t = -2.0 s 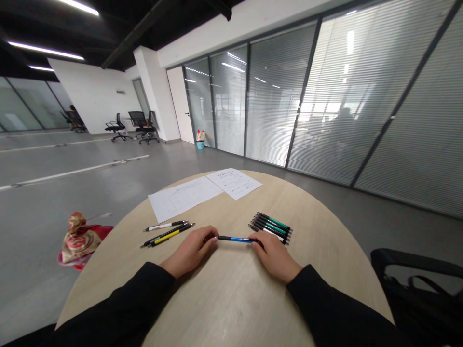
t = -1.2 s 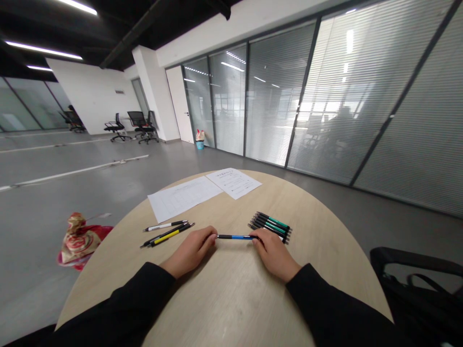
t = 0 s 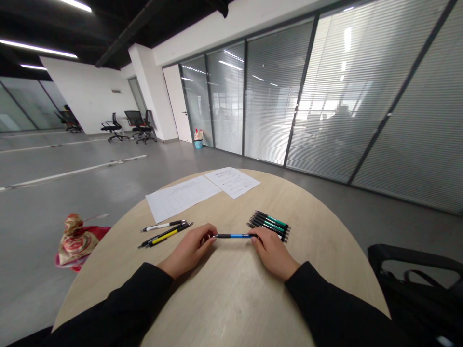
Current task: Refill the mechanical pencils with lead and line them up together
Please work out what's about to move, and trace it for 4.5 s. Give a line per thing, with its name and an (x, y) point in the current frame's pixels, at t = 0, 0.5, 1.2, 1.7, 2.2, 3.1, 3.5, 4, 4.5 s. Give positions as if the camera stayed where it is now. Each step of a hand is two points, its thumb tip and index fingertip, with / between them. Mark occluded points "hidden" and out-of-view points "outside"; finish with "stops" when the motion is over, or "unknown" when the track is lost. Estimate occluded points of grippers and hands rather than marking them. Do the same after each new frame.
left hand: (216, 237)/(216, 239) (216, 235)/(214, 245) (216, 236)/(217, 240) (217, 234)/(215, 243) (217, 233)/(212, 247) (214, 235)/(214, 236) (214, 236)/(215, 238) (214, 232)/(209, 243) (209, 232)/(208, 234)

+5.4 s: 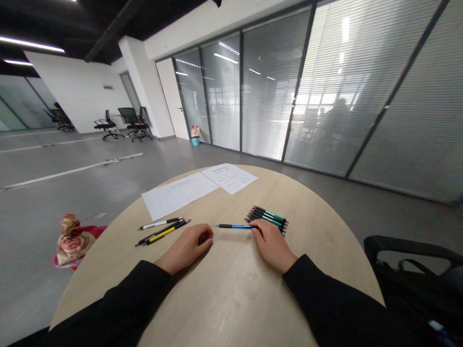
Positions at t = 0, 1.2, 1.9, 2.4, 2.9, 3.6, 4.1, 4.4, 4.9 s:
blue mechanical pencil with black grip: (237, 227) (248, 213) (238, 232) stops
thin dark refill: hidden (204, 206) (217, 229) (217, 230) (228, 236) (234, 237) stops
left hand: (212, 240)/(212, 240) (192, 213)/(193, 217) (210, 228)/(210, 233) (210, 229)/(211, 234) (214, 231)/(214, 237) (207, 233)/(205, 236) stops
right hand: (254, 229)/(248, 228) (265, 218)/(259, 215) (254, 236)/(246, 234) (252, 237)/(245, 230) (246, 240)/(246, 245) (249, 240)/(250, 245) (247, 241)/(249, 247) (249, 240)/(250, 245) (248, 239)/(248, 243)

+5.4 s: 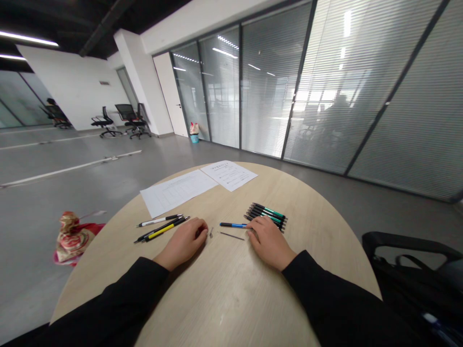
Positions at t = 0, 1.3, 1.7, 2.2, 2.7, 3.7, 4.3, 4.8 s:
thin dark refill: (232, 236) (232, 236) (232, 237) (232, 239) (227, 246) (210, 220) (211, 221) (219, 225)
left hand: (207, 231)/(206, 234) (217, 242)/(227, 233) (219, 244)/(225, 240) (220, 246)/(232, 240) (219, 244)/(219, 249) (203, 225)/(203, 231) (201, 225)/(204, 230) (202, 228)/(209, 230)

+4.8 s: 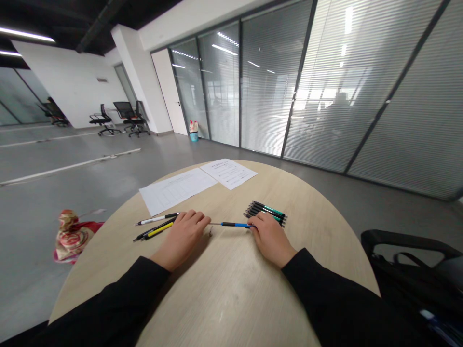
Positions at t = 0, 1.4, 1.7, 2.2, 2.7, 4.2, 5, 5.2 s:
left hand: (201, 226)/(208, 228) (212, 231)/(216, 234) (213, 231)/(216, 235) (212, 228)/(216, 231) (210, 233)/(217, 234) (208, 230)/(206, 236) stops

